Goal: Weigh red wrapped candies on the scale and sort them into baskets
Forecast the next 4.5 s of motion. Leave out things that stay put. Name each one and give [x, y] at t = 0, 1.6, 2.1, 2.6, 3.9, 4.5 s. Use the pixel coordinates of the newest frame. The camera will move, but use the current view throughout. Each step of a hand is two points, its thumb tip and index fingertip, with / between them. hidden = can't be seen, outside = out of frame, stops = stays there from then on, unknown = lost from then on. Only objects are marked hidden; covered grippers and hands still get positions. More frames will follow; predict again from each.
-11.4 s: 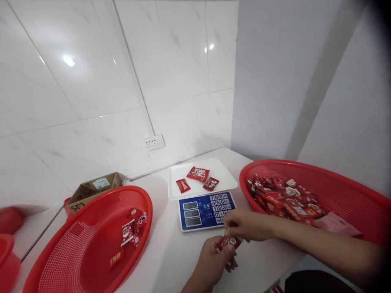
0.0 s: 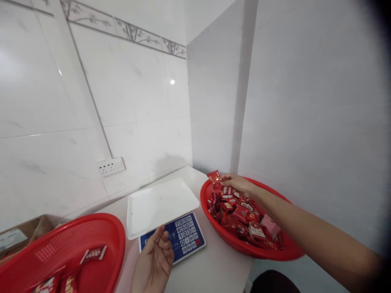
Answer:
bright red wrapped candy: [214, 177] [160, 209] stops
small red candy with white edges: hidden [165, 200] [173, 196] stops
flat red candy packet: hidden hidden hidden hidden [234, 190] [179, 259]
handful of red wrapped candies: hidden hidden hidden [235, 201] [226, 192] [222, 273]
left hand: [160, 233]/[162, 227] [123, 234]/[122, 232] [130, 233]/[130, 229] [138, 234]/[136, 228] [148, 232]/[149, 227] [182, 251]/[183, 248]
right hand: [219, 184]/[216, 182] [171, 189]/[170, 184] [235, 223]/[224, 206] [244, 207]/[234, 204] [228, 195]/[223, 196] [213, 272]/[210, 282]

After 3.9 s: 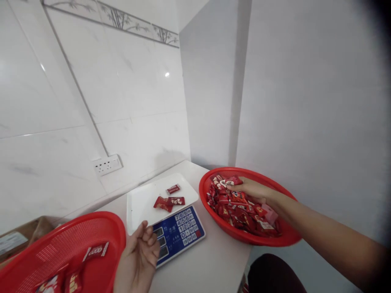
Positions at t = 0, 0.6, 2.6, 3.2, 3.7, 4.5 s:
flat red candy packet: [232, 181] [179, 252] [157, 208] stops
red candy packet with black and white print: hidden outside [214, 289] [198, 270] [188, 266] [167, 208]
handful of red wrapped candies: [224, 184] [221, 262] outside outside outside [195, 283]
left hand: [147, 228]/[147, 223] [181, 244]/[183, 241] [213, 291]/[209, 274] [191, 278]/[200, 275] [175, 274]/[186, 282] [200, 291]/outside
right hand: [226, 187]/[221, 188] [212, 262]/[210, 271] outside [196, 248]/[193, 239] [189, 249]/[195, 259] [192, 267]/[186, 267]

